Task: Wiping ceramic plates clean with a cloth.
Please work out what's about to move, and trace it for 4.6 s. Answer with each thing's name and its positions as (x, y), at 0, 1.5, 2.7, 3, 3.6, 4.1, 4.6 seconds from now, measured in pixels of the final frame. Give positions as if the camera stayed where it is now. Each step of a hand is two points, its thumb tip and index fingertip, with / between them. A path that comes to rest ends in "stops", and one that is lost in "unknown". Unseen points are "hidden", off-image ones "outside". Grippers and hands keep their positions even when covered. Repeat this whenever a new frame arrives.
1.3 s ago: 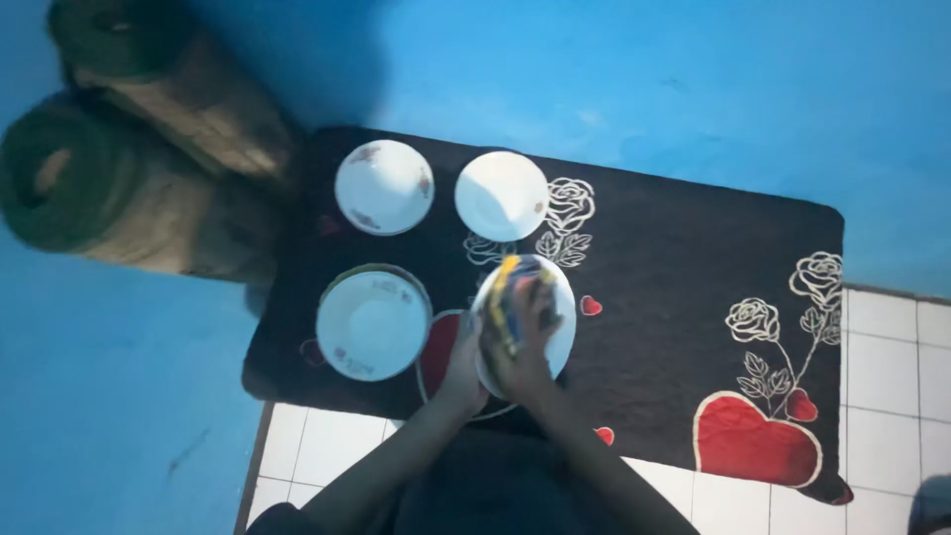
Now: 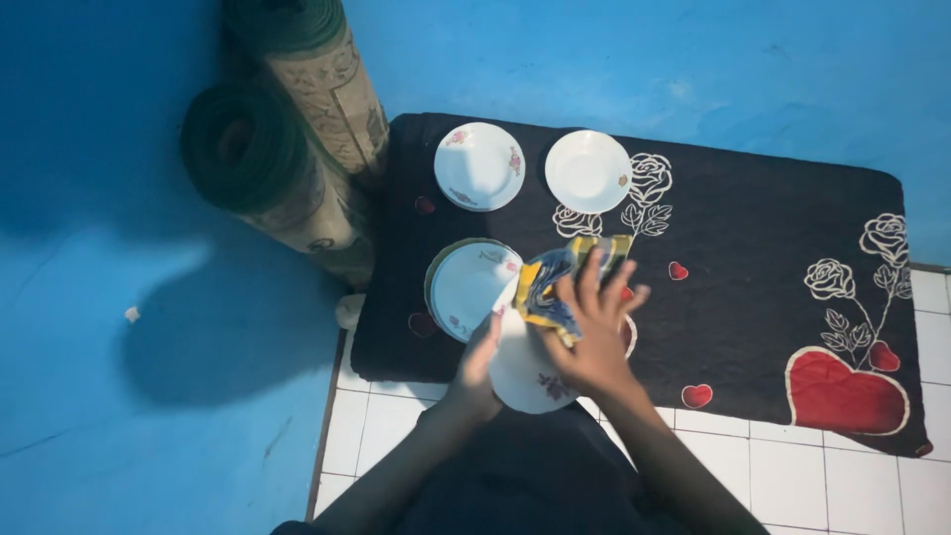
large white plate with pink flowers: (542, 339) (626, 299) (660, 300) (660, 300) (594, 306) (544, 278) (585, 294)
yellow and blue plaid cloth: (565, 285) (651, 312) (627, 324) (633, 291) (618, 263) (542, 327) (567, 278)
left hand: (490, 321)/(524, 296) (564, 300)/(592, 277) (605, 321)/(606, 291) (597, 323)/(608, 284) (540, 313)/(564, 285) (475, 296)/(509, 271) (513, 303)/(548, 279)
right hand: (547, 327)/(566, 272) (632, 365)/(645, 299) (614, 391)/(613, 319) (618, 335)/(632, 275) (599, 320)/(605, 262) (562, 400)/(537, 342) (541, 341)/(551, 279)

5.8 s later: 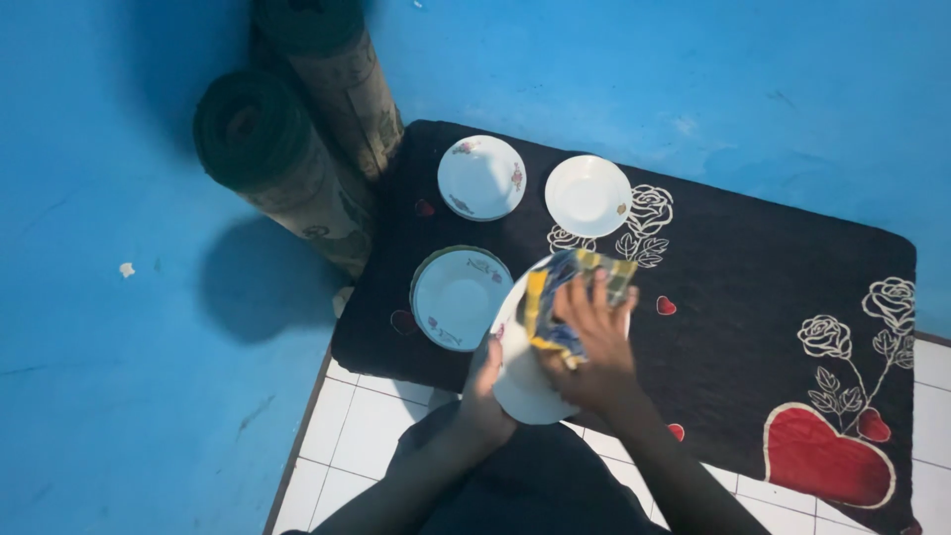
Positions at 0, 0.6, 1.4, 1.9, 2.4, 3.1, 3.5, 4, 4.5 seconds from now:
large white plate with pink flowers: (550, 339) (564, 330) (561, 336) (553, 332) (565, 366) (561, 331) (559, 318) (548, 332) (541, 318)
yellow and blue plaid cloth: (572, 300) (539, 357) (541, 380) (532, 387) (587, 317) (591, 320) (536, 333) (581, 290) (576, 273)
left hand: (491, 336)/(532, 320) (495, 345)/(534, 316) (498, 361)/(519, 321) (482, 349)/(519, 333) (536, 384)/(550, 349) (497, 325)/(540, 305) (488, 319)/(523, 299) (484, 326)/(525, 306) (533, 368)/(505, 307)
right hand: (536, 349)/(559, 293) (520, 428)/(518, 360) (524, 456)/(517, 384) (528, 462)/(523, 394) (565, 372)/(583, 306) (591, 389)/(577, 317) (524, 393)/(534, 327) (587, 359)/(562, 297) (561, 331)/(557, 273)

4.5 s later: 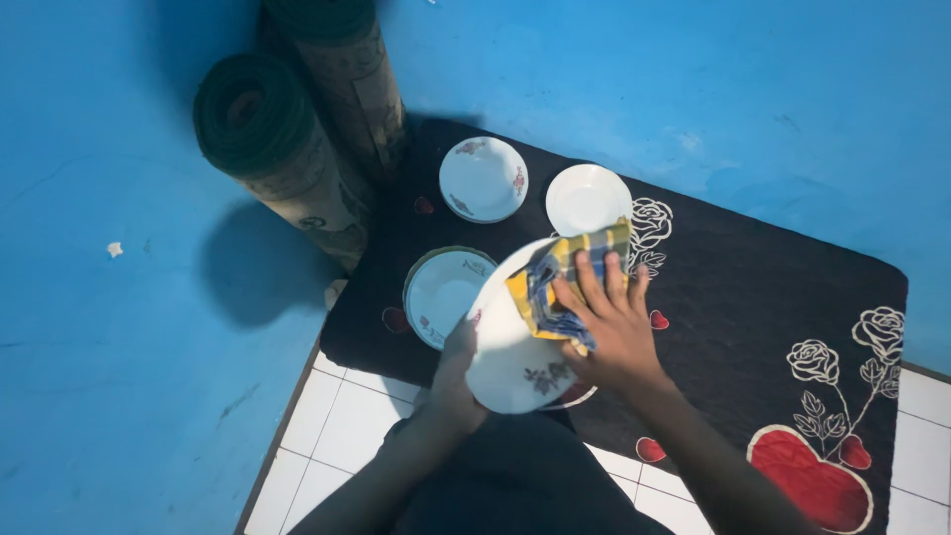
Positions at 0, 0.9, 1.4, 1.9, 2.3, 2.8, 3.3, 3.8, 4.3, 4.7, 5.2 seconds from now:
large white plate with pink flowers: (533, 325) (545, 353) (568, 381) (543, 358) (579, 381) (548, 359) (574, 356) (556, 342) (550, 304) (549, 317) (539, 300)
yellow and blue plaid cloth: (569, 282) (595, 334) (554, 363) (568, 388) (555, 365) (551, 384) (541, 344) (594, 333) (520, 331) (587, 306) (513, 344)
left hand: (523, 376)/(498, 313) (481, 349)/(521, 324) (498, 374)/(534, 363) (474, 363)/(516, 342) (509, 384)/(540, 349) (480, 356)/(522, 334) (498, 351)/(538, 334) (493, 333)/(537, 316) (472, 309)/(514, 300) (487, 306)/(532, 293) (470, 300)/(512, 294)
right hand: (552, 339)/(551, 281) (572, 379)/(594, 312) (526, 397)/(541, 354) (545, 447)/(559, 374) (518, 434)/(532, 379) (548, 455)/(548, 384) (521, 404)/(537, 338) (594, 416)/(572, 335) (509, 406)/(495, 363) (587, 378)/(572, 299) (510, 416)/(504, 353)

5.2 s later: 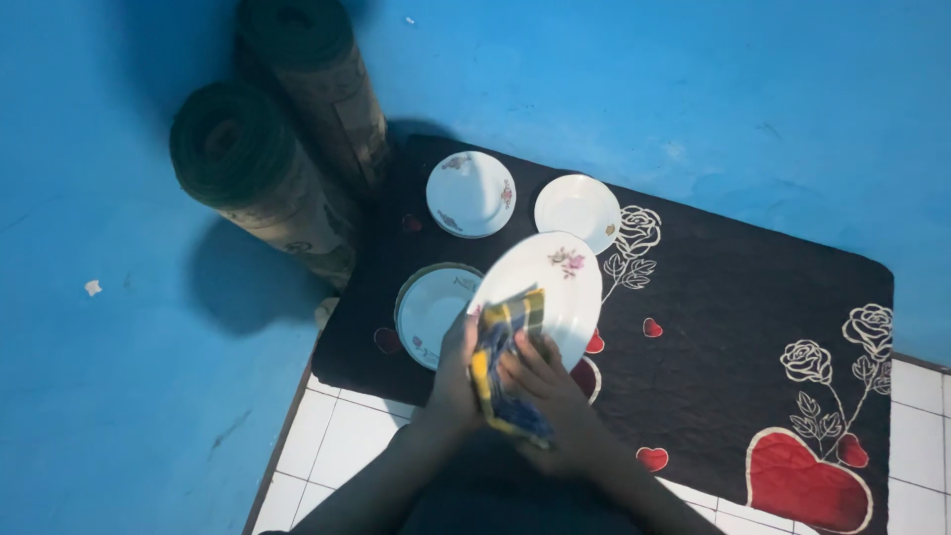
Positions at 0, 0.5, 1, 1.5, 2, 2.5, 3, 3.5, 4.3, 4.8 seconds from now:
large white plate with pink flowers: (533, 315) (545, 360) (520, 348) (546, 346) (541, 363) (574, 402) (536, 392) (569, 414) (602, 391) (584, 381)
yellow and blue plaid cloth: (508, 361) (570, 319) (528, 385) (520, 394) (593, 340) (554, 388) (571, 400) (576, 365) (573, 399) (600, 380)
left hand: (464, 319)/(506, 310) (493, 348)/(530, 334) (450, 344)/(498, 323) (474, 353)/(499, 341) (473, 361)/(513, 336) (493, 398)/(538, 376) (468, 388)/(521, 358) (500, 402)/(540, 370) (528, 401)/(559, 363) (520, 382)/(557, 342)
right hand: (508, 434)/(500, 370) (558, 381)/(556, 311) (544, 464)/(512, 394) (515, 463)/(497, 406) (575, 391)/(593, 321) (536, 444)/(543, 378) (547, 442)/(561, 388) (544, 407)/(577, 342) (543, 469)/(539, 404) (586, 445)/(592, 375)

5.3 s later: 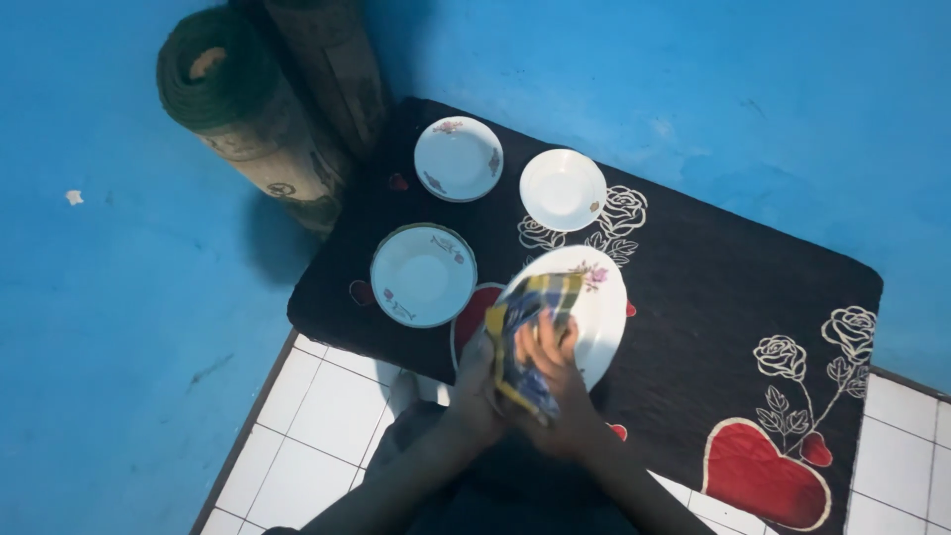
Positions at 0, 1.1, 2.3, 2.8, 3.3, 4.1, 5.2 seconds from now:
large white plate with pink flowers: (559, 324) (469, 296) (469, 289) (475, 306) (510, 304) (488, 299) (509, 327)
yellow and blue plaid cloth: (530, 337) (468, 345) (470, 343) (546, 277) (494, 350) (527, 313) (517, 293)
left hand: (483, 336)/(522, 309) (395, 293)/(447, 280) (398, 293)/(443, 269) (407, 297)/(458, 284) (450, 318)/(474, 290) (421, 291)/(465, 269) (452, 321)/(480, 307)
right hand: (509, 394)/(523, 332) (481, 417)/(452, 350) (476, 418)/(458, 350) (520, 324)/(541, 264) (472, 398)/(474, 341) (520, 363)/(520, 307) (499, 340)/(503, 289)

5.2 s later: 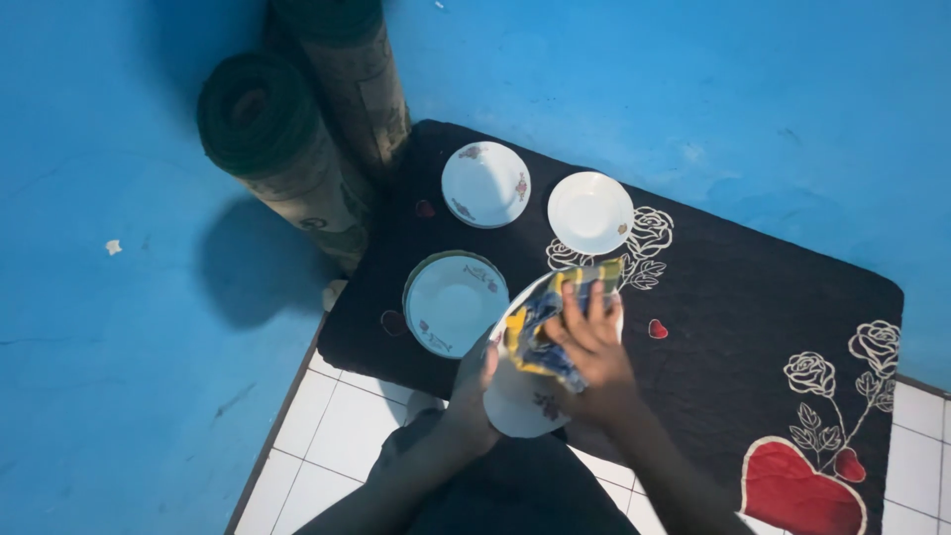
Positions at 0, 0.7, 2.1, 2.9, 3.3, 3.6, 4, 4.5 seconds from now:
large white plate with pink flowers: (548, 352) (519, 320) (554, 351) (594, 382) (605, 373) (600, 406) (613, 385) (593, 379)
yellow and blue plaid cloth: (556, 318) (545, 354) (620, 383) (678, 412) (677, 411) (676, 413) (693, 422) (668, 398)
left hand: (493, 348)/(516, 331) (449, 314)/(496, 293) (489, 375)/(501, 345) (527, 374)/(543, 360) (560, 418)/(547, 388) (550, 363)/(546, 346) (544, 371)/(558, 365) (522, 352)/(532, 328)
right hand: (538, 364)/(544, 316) (558, 428)/(533, 352) (589, 380)/(583, 373) (639, 411)/(640, 395) (638, 416)/(639, 401) (648, 421)/(650, 401) (663, 415)/(651, 403) (638, 400)/(634, 392)

